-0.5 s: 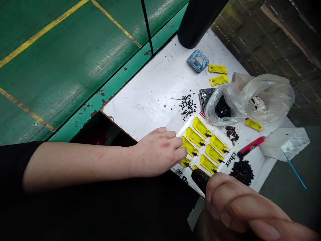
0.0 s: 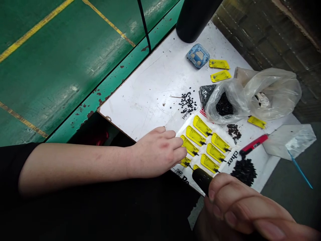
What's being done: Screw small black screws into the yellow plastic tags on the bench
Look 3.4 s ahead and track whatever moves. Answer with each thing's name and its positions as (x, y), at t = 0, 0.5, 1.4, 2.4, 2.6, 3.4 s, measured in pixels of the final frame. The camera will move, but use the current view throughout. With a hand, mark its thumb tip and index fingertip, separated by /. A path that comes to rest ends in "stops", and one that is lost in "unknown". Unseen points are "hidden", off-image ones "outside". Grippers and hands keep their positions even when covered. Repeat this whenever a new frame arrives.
black electric screwdriver: (238, 218) (246, 224) (259, 234) (259, 233) (257, 232) hidden
right hand: outside outside/(240, 227) outside/(243, 228) outside/(231, 221) (244, 219)/(233, 221) unknown

